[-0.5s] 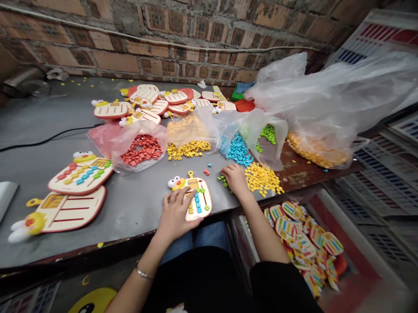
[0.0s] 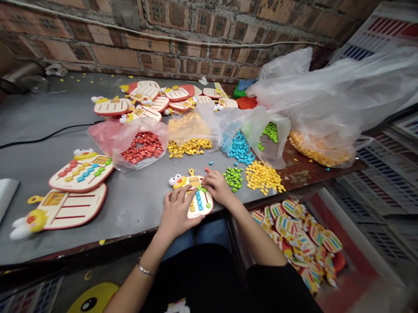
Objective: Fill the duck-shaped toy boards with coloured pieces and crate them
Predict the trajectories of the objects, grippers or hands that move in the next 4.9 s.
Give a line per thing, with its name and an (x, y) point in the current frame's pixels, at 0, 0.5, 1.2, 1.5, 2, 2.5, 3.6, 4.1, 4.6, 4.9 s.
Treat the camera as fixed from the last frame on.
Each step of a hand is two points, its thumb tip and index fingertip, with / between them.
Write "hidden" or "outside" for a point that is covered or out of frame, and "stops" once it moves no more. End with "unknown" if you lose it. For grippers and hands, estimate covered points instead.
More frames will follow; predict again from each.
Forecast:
green piece: (203, 183) (206, 197) (206, 197) (206, 197) (206, 197) (206, 197) (206, 197) hidden hidden hidden
left hand: (199, 214)/(197, 190) (199, 213)/(196, 189) (205, 216)/(204, 188) (199, 217)/(197, 190) (196, 218)/(196, 195) (195, 217)/(195, 195) (193, 218)/(196, 197) (192, 215)/(192, 197) (177, 210)/(180, 196) (169, 206)/(170, 193)
right hand: (201, 185)/(201, 187) (243, 168)/(239, 168) (247, 168)/(245, 169) (225, 189)/(221, 190) (223, 193)/(220, 195) (202, 178)/(199, 182) (198, 177)/(200, 178) unknown

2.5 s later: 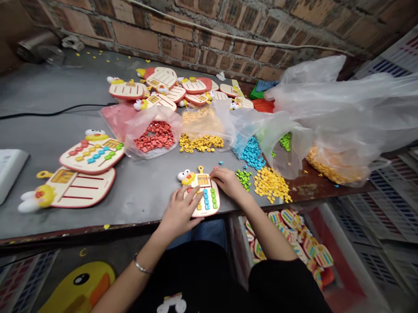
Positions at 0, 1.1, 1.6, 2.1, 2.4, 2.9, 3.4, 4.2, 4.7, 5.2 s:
duck-shaped toy board: (197, 98) (197, 98) (197, 98) (197, 98) (197, 98) (201, 95) (216, 194) (204, 191) stops
left hand: (200, 215)/(204, 193) (199, 215)/(205, 195) (199, 212)/(202, 195) (185, 205)/(190, 191) (177, 199)/(180, 187) (176, 198)/(176, 186) (180, 204)/(178, 187) (196, 207)/(192, 181) (196, 208)/(191, 181) (195, 207)/(188, 179)

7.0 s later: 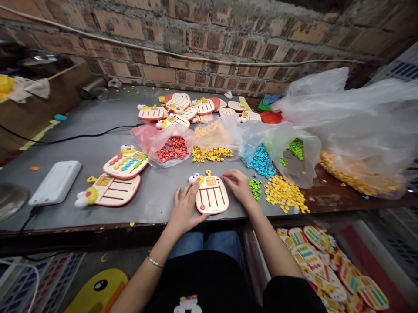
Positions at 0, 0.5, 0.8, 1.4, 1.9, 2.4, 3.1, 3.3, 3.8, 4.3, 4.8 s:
red piece: (223, 177) (219, 186) (201, 187) (201, 202) stops
red piece: hidden hidden hidden hidden (197, 156) (216, 174) (212, 183) (206, 186) (198, 189) (199, 194) (200, 199)
left hand: (207, 212)/(200, 183) (207, 213)/(200, 182) (206, 213)/(201, 184) (208, 215)/(202, 185) (207, 213)/(201, 183) (206, 212)/(202, 183) (207, 212)/(201, 183) (207, 211)/(201, 184) (207, 211)/(198, 185) (206, 211)/(203, 197) (206, 212)/(203, 196)
right hand: (225, 177)/(222, 177) (220, 187)/(217, 189) (205, 188)/(199, 179) (182, 158)/(177, 155) (197, 156)/(196, 156) (220, 175)/(218, 175) (214, 186)/(209, 183) (207, 186)/(204, 181) (219, 171)/(217, 170) (218, 176)/(215, 175) (219, 186)/(215, 183)

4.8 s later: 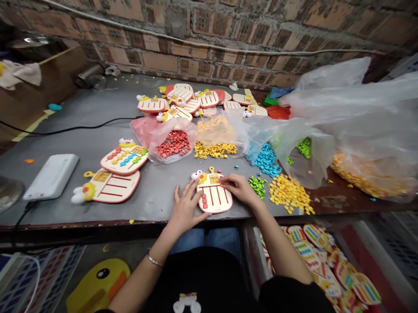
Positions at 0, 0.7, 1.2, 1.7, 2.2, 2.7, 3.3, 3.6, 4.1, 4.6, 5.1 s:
yellow piece: hidden (215, 154) (221, 172) (220, 182) (210, 207) stops
yellow piece: hidden hidden hidden hidden hidden (221, 153) (218, 182) (205, 186) (210, 203) stops
yellow piece: hidden hidden hidden hidden hidden hidden hidden hidden (213, 155) (218, 178) (219, 185)
right hand: (222, 184)/(218, 182) (214, 156)/(212, 156) (224, 173)/(221, 171) (221, 184)/(219, 188) (213, 186)/(213, 188) (221, 156)/(217, 155) (220, 184)/(217, 186) (210, 191)/(205, 188) (215, 156)/(212, 158) (221, 179)/(218, 178) (218, 187)/(215, 189)

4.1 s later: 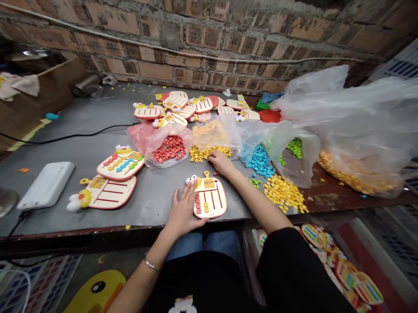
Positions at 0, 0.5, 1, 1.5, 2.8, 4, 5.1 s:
yellow piece: (209, 158) (214, 180) (215, 187) (207, 200) stops
blue piece: hidden hidden hidden hidden hidden (262, 170) (217, 179)
right hand: (211, 160)/(207, 161) (216, 181)/(213, 180) (214, 189)/(211, 191) (213, 175)/(210, 173) (217, 187)/(215, 190) (261, 171)/(259, 167) (217, 184)/(215, 185)

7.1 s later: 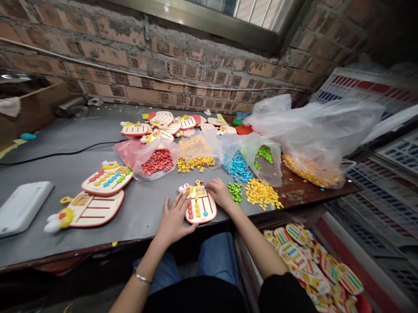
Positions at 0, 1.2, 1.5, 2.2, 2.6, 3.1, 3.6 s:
blue piece: (206, 188) (205, 209) stops
blue piece: hidden (238, 176) (227, 180) (209, 195) (203, 205) stops
left hand: (194, 221)/(194, 198) (193, 220)/(194, 199) (193, 221)/(193, 199) (193, 222)/(194, 198) (193, 221)/(194, 199) (201, 221)/(199, 197) (202, 222)/(199, 199)
right hand: (207, 188)/(205, 189) (239, 178)/(237, 179) (228, 181)/(226, 181) (209, 197)/(208, 199) (205, 205)/(202, 206) (236, 177)/(232, 176) (208, 190)/(204, 192)

